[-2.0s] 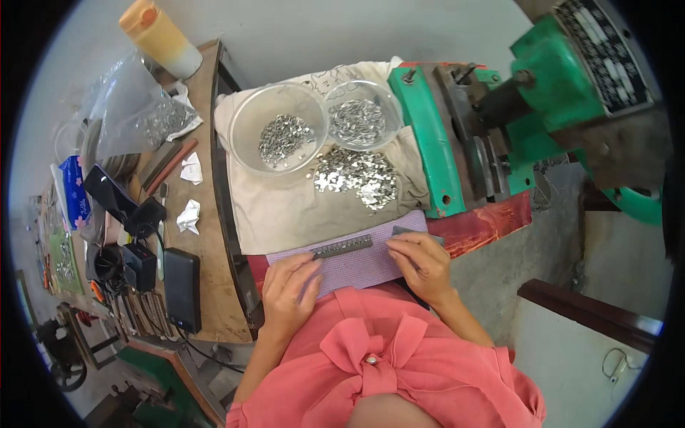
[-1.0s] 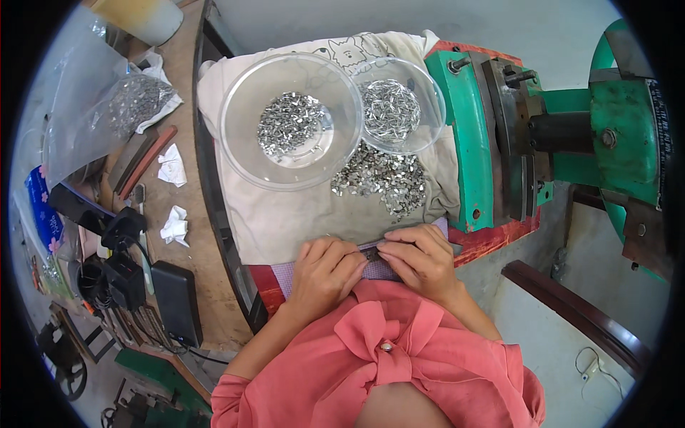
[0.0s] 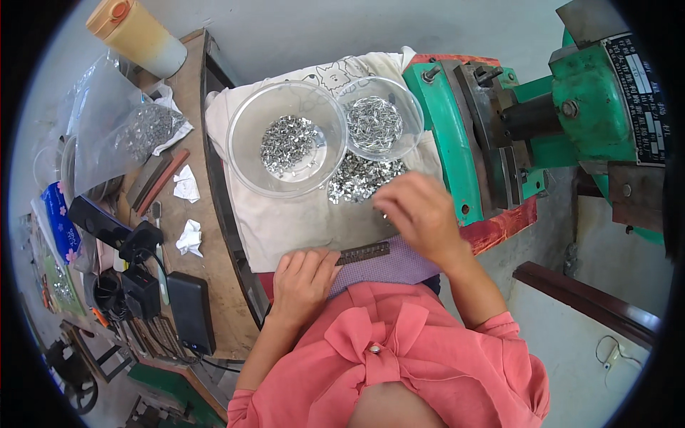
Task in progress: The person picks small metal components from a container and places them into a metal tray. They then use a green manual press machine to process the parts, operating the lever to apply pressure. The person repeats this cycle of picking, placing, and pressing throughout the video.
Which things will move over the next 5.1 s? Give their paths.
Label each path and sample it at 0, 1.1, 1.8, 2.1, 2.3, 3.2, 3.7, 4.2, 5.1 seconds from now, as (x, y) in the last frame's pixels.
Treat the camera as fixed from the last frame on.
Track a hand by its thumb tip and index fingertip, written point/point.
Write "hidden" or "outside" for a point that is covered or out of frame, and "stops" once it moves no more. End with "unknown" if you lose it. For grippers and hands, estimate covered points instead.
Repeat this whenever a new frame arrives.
slotted metal tray strip: (359, 254) (343, 252) (356, 249) (354, 247) (353, 247) (359, 244) (358, 244) (349, 247) (349, 247)
pinch of small silver metal parts: hidden hidden hidden hidden hidden (358, 129) (365, 130) (385, 108) (383, 117)
left hand: (336, 268)/(334, 253) (332, 263)/(327, 254) (337, 265)/(332, 248) (334, 261)/(333, 246) (333, 260)/(332, 246) (351, 252)/(347, 246) (345, 250)/(343, 244) (369, 141)/(366, 118) (375, 120)/(374, 115)
right hand: (378, 203)/(382, 199) (361, 256)/(362, 250) (399, 183)/(402, 178) (383, 137)/(386, 127) (375, 134)/(378, 125) (364, 132)/(367, 131) (370, 129)/(371, 127) (387, 111)/(382, 110) (387, 112)/(374, 117)

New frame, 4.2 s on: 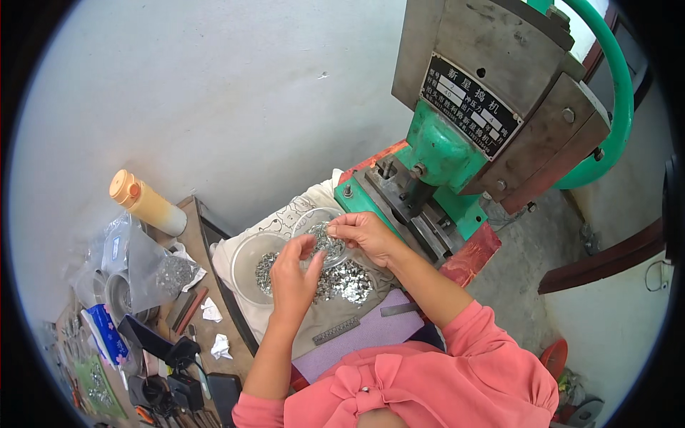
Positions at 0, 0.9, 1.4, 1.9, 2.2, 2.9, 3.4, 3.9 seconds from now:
pinch of small silver metal parts: (326, 228) (328, 235) (318, 233) (320, 237) (321, 234) (340, 293) (335, 316) (334, 311)
left hand: (321, 255)/(312, 242) (322, 239)/(321, 236) (317, 237)/(316, 236) (317, 241)/(318, 237) (317, 245)/(315, 233) (303, 310)/(306, 303) (318, 347)/(313, 341) (330, 346)/(323, 334)
right hand: (327, 230)/(326, 230) (329, 231)/(323, 236) (322, 238)/(317, 230) (319, 232)/(318, 237) (320, 229)/(322, 232) (340, 290)/(343, 288) (339, 316)/(342, 311) (338, 312)/(340, 307)

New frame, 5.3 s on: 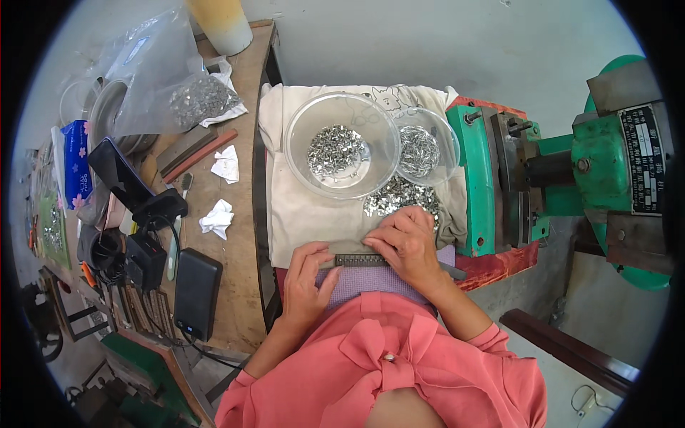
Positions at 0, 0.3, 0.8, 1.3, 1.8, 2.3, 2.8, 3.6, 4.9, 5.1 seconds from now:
right hand: (369, 243)/(373, 237) (364, 243)/(366, 237) (356, 249)/(358, 243) (346, 254)/(348, 249) (343, 255)/(346, 248) (345, 257)/(348, 249) (347, 258)/(351, 250) (356, 257)/(360, 250) (369, 255)/(371, 248) (353, 253)/(357, 245)

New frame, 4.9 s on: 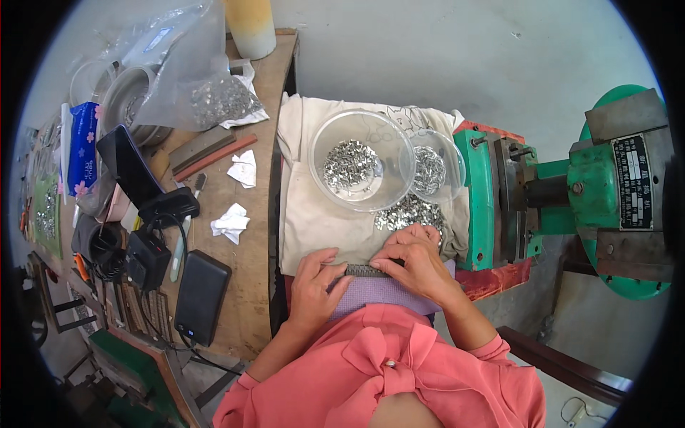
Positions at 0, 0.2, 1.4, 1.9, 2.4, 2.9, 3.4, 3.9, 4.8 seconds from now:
right hand: (375, 267)/(377, 261) (360, 264)/(364, 257) (383, 268)/(385, 263) (391, 261)/(392, 255) (386, 257)/(393, 237) (388, 256)/(396, 242) (389, 252)/(394, 249) (392, 253)/(397, 249) (410, 242)/(406, 236)

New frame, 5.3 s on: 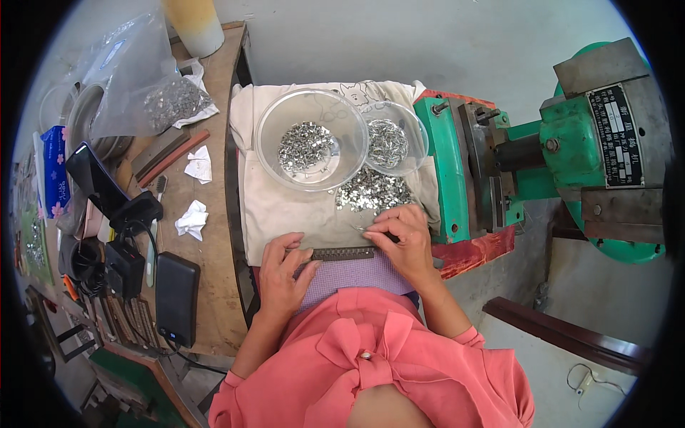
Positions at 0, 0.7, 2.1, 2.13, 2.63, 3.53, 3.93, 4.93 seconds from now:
right hand: (369, 236)/(373, 231) (353, 250)/(357, 244) (357, 250)/(361, 245) (357, 250)/(362, 245) (369, 248)/(371, 244) (368, 250)/(372, 246) (368, 236)/(370, 229) (384, 238)/(383, 233)

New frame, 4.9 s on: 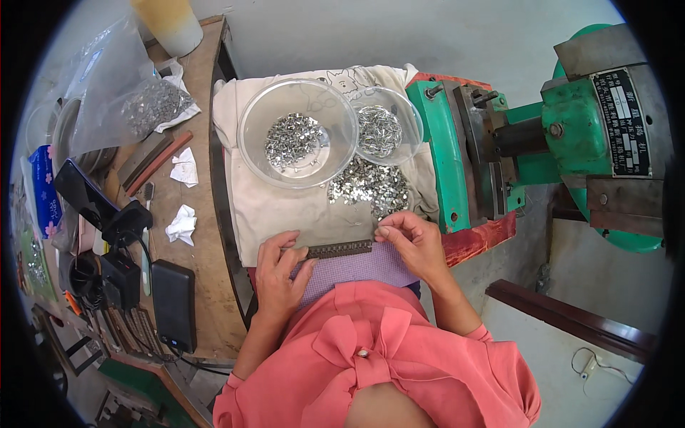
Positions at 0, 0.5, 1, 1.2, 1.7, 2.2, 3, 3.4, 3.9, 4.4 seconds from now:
flat grey metal bar: (434, 251) (434, 251) (434, 251) (434, 251) (434, 251) (434, 251) (434, 251) (434, 251) (434, 251) (416, 249)
left hand: (312, 264)/(302, 254) (312, 263)/(301, 253) (312, 262)/(302, 251) (312, 262)/(302, 250) (312, 263)/(302, 250) (312, 262)/(301, 250) (309, 261)/(301, 248) (309, 261)/(299, 248) (306, 260)/(299, 243) (331, 266)/(348, 248)
right hand: (381, 230)/(379, 224) (368, 239)/(369, 234) (362, 244)/(362, 234) (355, 246)/(357, 237) (355, 243)/(355, 236) (365, 240)/(365, 229) (362, 252)/(363, 246) (373, 249)/(376, 246) (381, 248)/(385, 243) (418, 258)/(425, 246)

